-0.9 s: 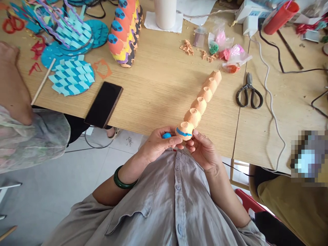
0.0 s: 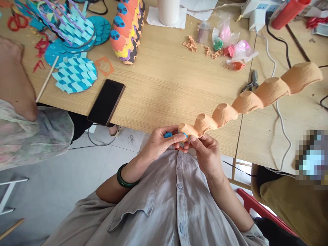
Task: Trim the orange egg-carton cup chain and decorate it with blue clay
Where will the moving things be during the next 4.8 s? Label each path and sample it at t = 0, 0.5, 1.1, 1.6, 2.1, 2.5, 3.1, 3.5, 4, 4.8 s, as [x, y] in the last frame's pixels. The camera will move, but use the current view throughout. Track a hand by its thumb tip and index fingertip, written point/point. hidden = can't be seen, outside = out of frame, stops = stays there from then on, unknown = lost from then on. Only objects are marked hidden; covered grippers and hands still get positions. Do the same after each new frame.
orange egg-carton cup chain: [241, 107] [245, 119] [224, 113] [225, 114] [221, 113] [214, 111] [233, 109] [245, 107] [247, 114] [246, 128]
blue clay ball: [168, 135] [171, 136] [174, 135] [175, 136] [171, 135] [170, 135] [163, 133] [164, 134] [171, 137] [171, 137]
left hand: [187, 136]/[187, 139] [190, 136]/[187, 138] [195, 135]/[194, 127] [194, 133]/[196, 129] [192, 137]/[194, 128] [189, 138]/[191, 129] [179, 129]/[183, 123] [186, 136]/[182, 119] [193, 137]/[189, 140] [192, 136]/[191, 135]
right hand: [191, 136]/[188, 140] [189, 139]/[187, 144] [198, 129]/[190, 141] [200, 130]/[192, 143] [204, 131]/[197, 143] [206, 131]/[197, 141] [201, 130]/[195, 142] [199, 131]/[194, 143] [195, 135]/[188, 149] [189, 142]/[188, 153]

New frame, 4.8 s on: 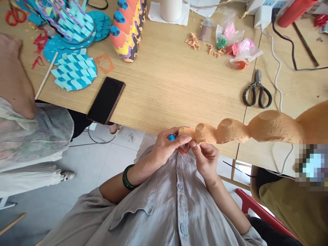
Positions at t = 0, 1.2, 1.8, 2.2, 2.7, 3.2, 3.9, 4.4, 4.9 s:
orange egg-carton cup chain: [249, 131] [222, 112] [216, 100] [212, 83] [211, 84] [210, 80] [203, 80] [201, 79] [199, 77]
blue clay ball: [171, 137] [169, 137] [176, 130] [178, 127] [182, 123] [181, 115] [176, 117] [174, 111] [174, 114]
left hand: [192, 137]/[192, 136] [193, 143]/[191, 135] [197, 130]/[196, 119] [188, 113]/[188, 112] [193, 113]/[187, 116] [192, 104]/[189, 109] [187, 112]/[187, 113] [187, 110]/[185, 114] [186, 105]/[186, 112]
right hand: [190, 143]/[188, 154] [204, 134]/[197, 144] [203, 120]/[199, 129] [203, 104]/[200, 113] [255, 99]/[258, 95] [265, 106]/[261, 102] [261, 108]/[257, 104] [262, 105]/[256, 104] [265, 105]/[259, 105]

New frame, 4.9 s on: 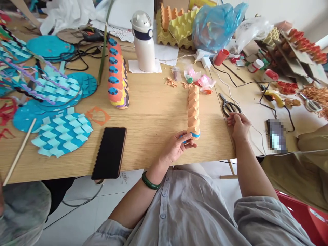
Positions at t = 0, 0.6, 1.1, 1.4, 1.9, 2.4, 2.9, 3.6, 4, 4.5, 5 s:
orange egg-carton cup chain: [194, 111] [200, 112] [204, 113] [198, 99] [199, 89] [196, 91] [196, 88] [204, 89] [204, 85] [204, 84] [217, 84]
blue clay ball: [184, 142] [188, 142] [190, 143] [193, 127] [193, 117] [188, 114] [187, 116] [188, 117] [189, 116] [191, 120] [188, 119]
left hand: [192, 133]/[191, 137] [195, 135]/[195, 136] [197, 135]/[194, 136] [202, 120]/[199, 122] [205, 116]/[200, 120] [201, 111]/[198, 113] [199, 110]/[198, 117] [205, 115]/[197, 117] [203, 113]/[198, 119] [201, 108]/[196, 118] [203, 115]/[198, 108]
right hand: [234, 113]/[230, 114] [232, 115]/[227, 115] [218, 120]/[214, 120] [207, 101]/[199, 107] [204, 99]/[201, 103] [201, 103]/[199, 107] [202, 104]/[199, 106] [203, 105]/[202, 106] [206, 104]/[202, 103] [206, 105]/[202, 103] [205, 104]/[207, 108]

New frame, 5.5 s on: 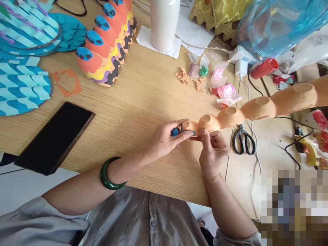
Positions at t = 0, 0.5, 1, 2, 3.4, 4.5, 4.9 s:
orange egg-carton cup chain: [246, 112] [241, 115] [243, 112] [215, 107] [209, 98] [190, 110] [190, 110]
blue clay ball: [175, 132] [174, 131] [175, 133] [173, 131] [167, 129] [170, 126] [180, 139]
left hand: [194, 132]/[192, 127] [194, 130]/[187, 133] [197, 134]/[195, 129] [197, 134]/[196, 126] [188, 122]/[186, 130] [184, 113]/[191, 112] [190, 121]/[204, 114]
right hand: [202, 129]/[200, 137] [199, 132]/[196, 138] [210, 128]/[206, 136] [215, 124]/[211, 132] [202, 129]/[199, 125] [203, 129]/[199, 125] [178, 142]/[182, 134]

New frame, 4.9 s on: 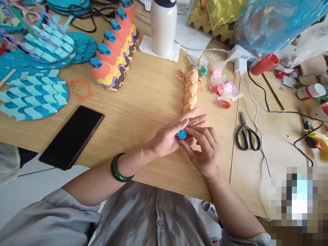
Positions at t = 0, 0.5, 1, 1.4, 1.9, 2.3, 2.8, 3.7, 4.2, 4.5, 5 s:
blue clay ball: [182, 134] [189, 125] [191, 126] [191, 128] [188, 124] [184, 120] [181, 118] [174, 116] [169, 116] [171, 121] [176, 129]
left hand: [190, 116]/[204, 110] [195, 126]/[196, 120] [195, 122]/[195, 120] [196, 123]/[197, 120] [198, 124]/[197, 122] [192, 122]/[192, 115] [182, 113]/[190, 109] [185, 110]/[188, 106] [186, 114]/[185, 112] [185, 110]/[186, 113] [195, 127]/[202, 119]
right hand: [181, 138]/[183, 129] [191, 132]/[194, 122] [193, 133]/[197, 123] [195, 133]/[198, 125] [193, 134]/[195, 125] [199, 128]/[199, 126] [207, 122]/[202, 120] [204, 123]/[199, 121] [206, 120]/[202, 123] [202, 122]/[200, 118] [202, 122]/[198, 127]

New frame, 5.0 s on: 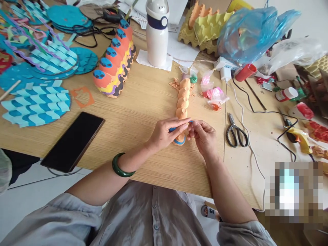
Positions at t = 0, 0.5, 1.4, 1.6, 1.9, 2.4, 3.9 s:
orange egg-carton cup chain: [182, 109] [182, 109] [182, 109] [182, 109] [182, 109] [182, 109] [191, 105]
blue clay ball: [172, 129] [172, 129] [163, 120] [159, 118] [159, 121] [160, 125] [177, 131]
left hand: [187, 126]/[193, 119] [186, 126]/[191, 117] [178, 116]/[181, 114] [174, 116]/[175, 114] [174, 118]/[174, 118] [174, 123]/[168, 131] [192, 127]/[188, 134]
right hand: [193, 121]/[190, 126] [193, 122]/[188, 126] [192, 125]/[188, 129] [194, 118]/[191, 123] [197, 119]/[194, 125] [194, 123]/[192, 125] [203, 125]/[202, 126]

